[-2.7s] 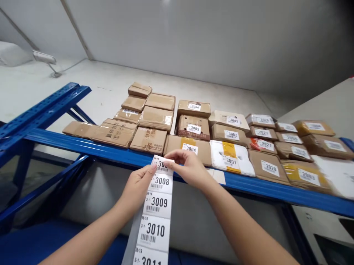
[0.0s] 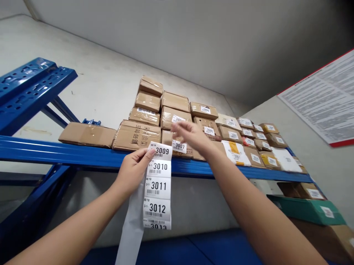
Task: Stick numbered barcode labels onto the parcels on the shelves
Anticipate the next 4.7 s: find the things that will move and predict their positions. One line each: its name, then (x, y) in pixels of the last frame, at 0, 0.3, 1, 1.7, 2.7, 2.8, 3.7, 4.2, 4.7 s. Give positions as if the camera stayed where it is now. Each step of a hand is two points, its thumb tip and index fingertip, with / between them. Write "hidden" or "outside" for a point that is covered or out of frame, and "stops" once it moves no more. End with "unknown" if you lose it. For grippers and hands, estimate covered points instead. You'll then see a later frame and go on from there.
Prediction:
long white label backing strip: (152, 195) (158, 195) (156, 178) (138, 205) (113, 209) (112, 207) (104, 191) (119, 188) (117, 184)
barcode label 3009: (160, 152) (167, 146) (178, 100) stops
barcode label 3010: (159, 169) (166, 161) (169, 145) (148, 157) (146, 137) stops
barcode label 3011: (158, 187) (165, 180) (169, 162) (153, 173) (134, 156) (132, 150) (144, 116) stops
barcode label 3012: (157, 209) (164, 204) (168, 179) (154, 192) (134, 173) (137, 166) (129, 137) (139, 140) (145, 113)
barcode label 3013: (157, 225) (169, 226) (165, 194) (155, 214) (128, 195) (136, 186) (132, 153) (145, 152) hidden
left hand: (156, 150)/(159, 153) (167, 145)/(167, 149) (167, 147)/(165, 152) (151, 159)/(148, 168) (129, 148)/(130, 161) (135, 148)/(133, 160) (125, 136)/(130, 136) (136, 135)/(137, 134) (143, 133)/(141, 136)
right hand: (170, 127)/(170, 128) (164, 144)/(167, 145) (181, 100)/(180, 95) (150, 154)/(153, 153) (127, 152)/(134, 152) (135, 140)/(138, 141) (123, 142)/(130, 133) (132, 135)/(140, 131) (145, 106)/(147, 107)

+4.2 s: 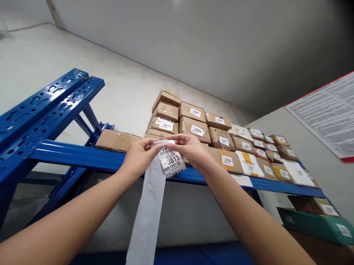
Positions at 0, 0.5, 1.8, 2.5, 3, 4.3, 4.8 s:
long white label backing strip: (152, 195) (146, 190) (145, 182) (137, 182) (134, 175) outside outside
barcode label 3012: (165, 149) (169, 123) (170, 110) stops
barcode label 3013: (173, 161) hidden (169, 136) (167, 125) (173, 95) stops
left hand: (165, 145)/(164, 143) (171, 143)/(166, 145) (171, 143)/(169, 134) (165, 134)/(156, 147) (158, 138)/(155, 151) (102, 148)/(124, 133) (95, 155)/(114, 140)
right hand: (163, 145)/(167, 140) (170, 117)/(172, 118) (166, 134)/(166, 132) (169, 119)/(169, 121) (177, 97)/(176, 91) (186, 199)/(175, 206) (165, 224)/(152, 228)

